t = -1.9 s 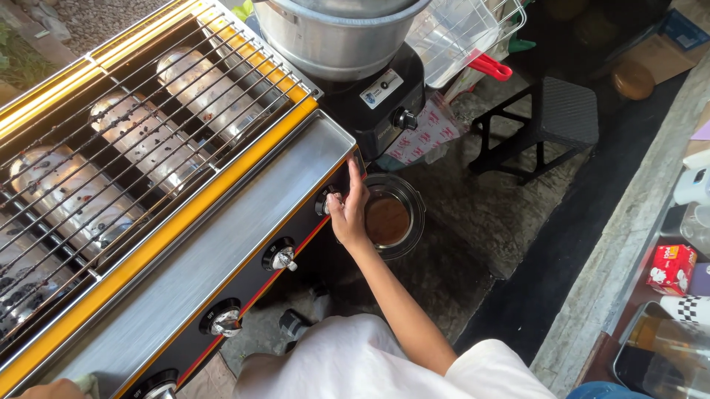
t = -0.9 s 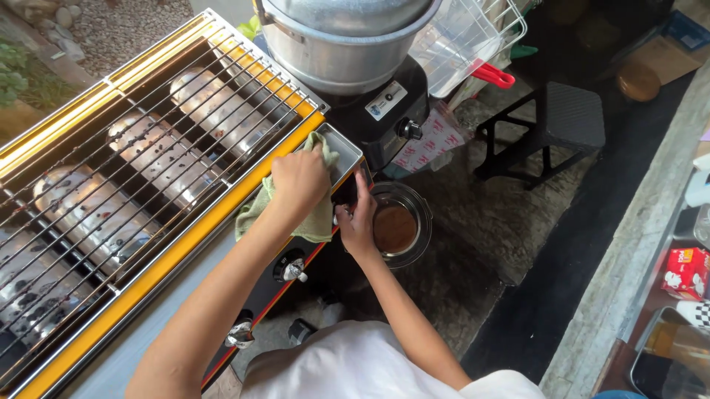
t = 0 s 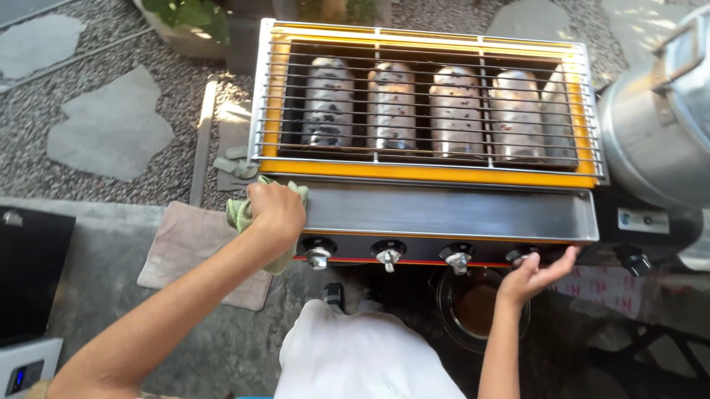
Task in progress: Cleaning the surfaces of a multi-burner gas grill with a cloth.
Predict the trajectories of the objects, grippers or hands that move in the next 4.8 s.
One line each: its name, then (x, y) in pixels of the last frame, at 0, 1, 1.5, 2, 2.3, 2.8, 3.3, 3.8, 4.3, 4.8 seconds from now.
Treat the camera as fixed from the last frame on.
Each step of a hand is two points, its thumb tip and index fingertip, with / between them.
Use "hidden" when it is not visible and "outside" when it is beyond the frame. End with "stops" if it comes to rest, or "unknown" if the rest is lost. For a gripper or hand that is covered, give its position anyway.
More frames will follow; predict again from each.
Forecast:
light green cloth: (261, 222) (344, 229) (343, 228) (309, 220) (269, 219) (421, 222) (502, 225) (382, 224) (428, 204) (504, 222)
left hand: (290, 208)/(287, 212) (368, 218)/(334, 227) (390, 256)/(389, 252) (339, 250)/(336, 246) (291, 221)/(283, 223) (470, 231)/(468, 229) (553, 234)/(555, 229) (428, 234)/(411, 229) (439, 225)/(439, 206) (551, 237)/(549, 230)
right hand: (534, 256)/(573, 249) (531, 261)/(564, 252) (534, 261)/(561, 251) (537, 263)/(564, 252) (537, 259)/(561, 253) (532, 259)/(557, 249) stops

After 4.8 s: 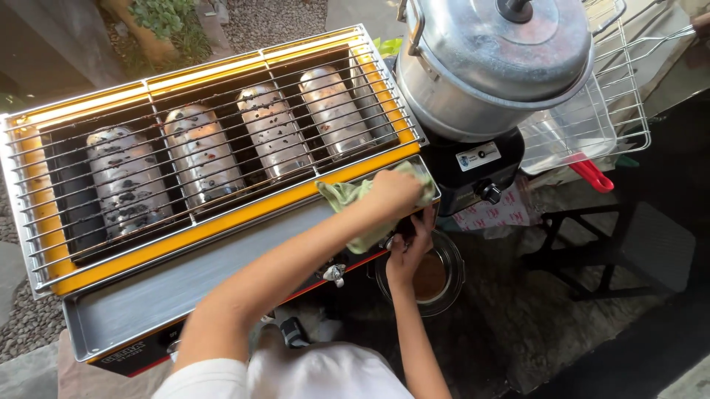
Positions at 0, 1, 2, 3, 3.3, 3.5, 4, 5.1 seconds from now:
light green cloth: (368, 205) (64, 333) (154, 355) (202, 364) (160, 371) (174, 352) (185, 392) (265, 347)
left hand: (410, 202)/(407, 196) (115, 312)/(123, 314) (178, 357)/(169, 357) (216, 377)/(213, 365) (174, 385)/(155, 361) (189, 353)/(184, 333) (175, 392)/(169, 368) (263, 362)/(262, 339)
right hand: (398, 236)/(412, 213) (403, 232)/(412, 218) (410, 242)/(425, 226) (308, 274)/(306, 258) (301, 277)/(296, 265) (296, 284)/(289, 274) (312, 293)/(301, 288) (357, 292)/(348, 287)

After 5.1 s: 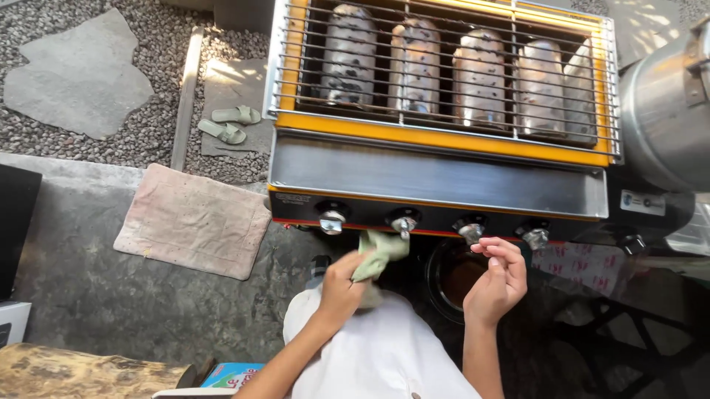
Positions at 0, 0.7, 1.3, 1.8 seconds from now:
light green cloth: (375, 262) (348, 253) (330, 314) (311, 336)
left hand: (367, 273)/(377, 254) (347, 261)/(344, 251) (335, 313)/(325, 310) (359, 380)/(337, 383)
right hand: (492, 259)/(491, 249) (475, 209)/(472, 204) (368, 168)/(364, 170) (319, 288)/(311, 285)

